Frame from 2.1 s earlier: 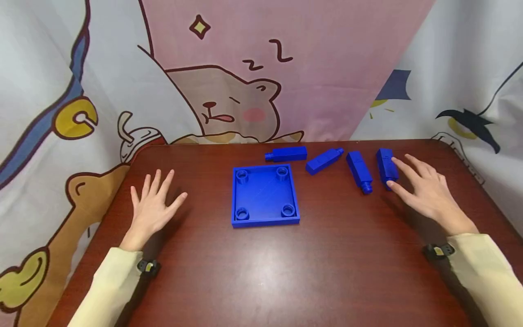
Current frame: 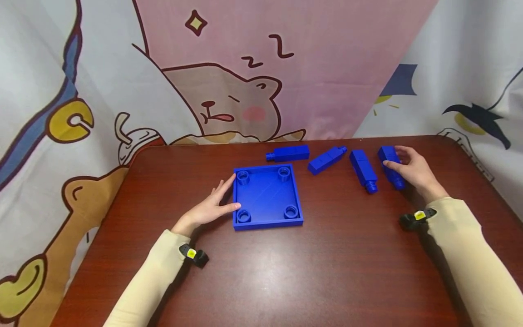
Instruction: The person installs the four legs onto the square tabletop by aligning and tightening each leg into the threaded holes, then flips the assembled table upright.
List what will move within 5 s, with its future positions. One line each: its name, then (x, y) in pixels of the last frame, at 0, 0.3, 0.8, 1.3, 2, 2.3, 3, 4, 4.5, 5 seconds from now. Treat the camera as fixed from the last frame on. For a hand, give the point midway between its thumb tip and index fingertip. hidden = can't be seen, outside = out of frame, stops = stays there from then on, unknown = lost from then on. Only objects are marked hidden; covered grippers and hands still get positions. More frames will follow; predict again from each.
blue square table leg: (391, 168) (392, 168) (389, 167) (388, 160) (367, 159) (352, 159) (316, 156) (287, 146) (281, 152) (285, 155)
right hand: (398, 152) (395, 154) (394, 154) (395, 148) (372, 145) (357, 147) (322, 145) (297, 137) (292, 143) (296, 151)

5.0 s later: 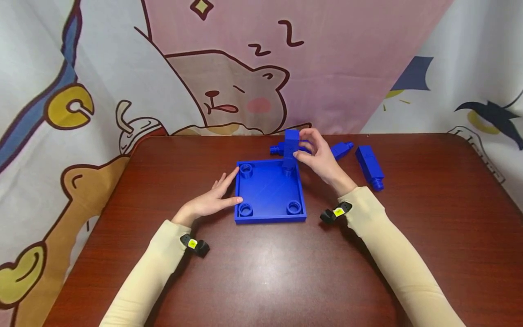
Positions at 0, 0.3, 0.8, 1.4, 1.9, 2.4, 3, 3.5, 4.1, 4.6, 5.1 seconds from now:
right hand: (302, 145) (302, 147) (298, 136) (298, 135) (298, 139) (297, 135) (299, 135) (298, 140) (301, 140) (297, 139) (291, 144)

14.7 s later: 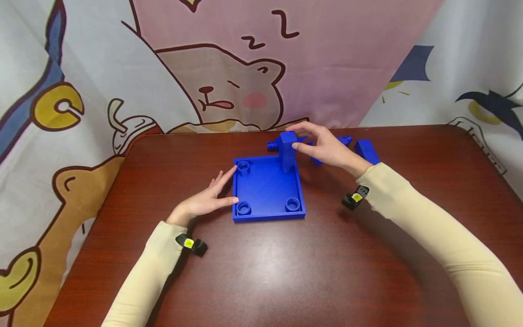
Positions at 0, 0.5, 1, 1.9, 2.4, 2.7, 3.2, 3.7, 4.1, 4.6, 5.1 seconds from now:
blue square table leg: (368, 153) (368, 153) (368, 153) (368, 153) (368, 153) (368, 153) (371, 162) (371, 164) (370, 164) (367, 159) (363, 159)
right hand: (295, 137) (296, 138) (295, 138) (312, 138) (350, 134) (366, 134) (376, 141) (373, 144) (368, 147) (367, 141) (359, 140)

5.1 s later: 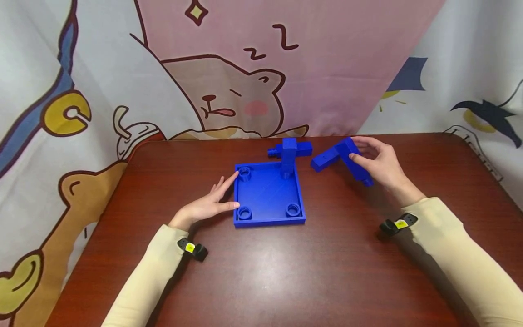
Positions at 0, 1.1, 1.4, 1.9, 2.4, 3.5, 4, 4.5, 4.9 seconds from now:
blue square table leg: (355, 162) (326, 172) (318, 175) (305, 179) (295, 186) (294, 196) stops
right hand: (357, 146) (331, 160) (323, 164) (314, 167) (307, 175) (308, 190) (303, 183) (302, 186) (303, 188)

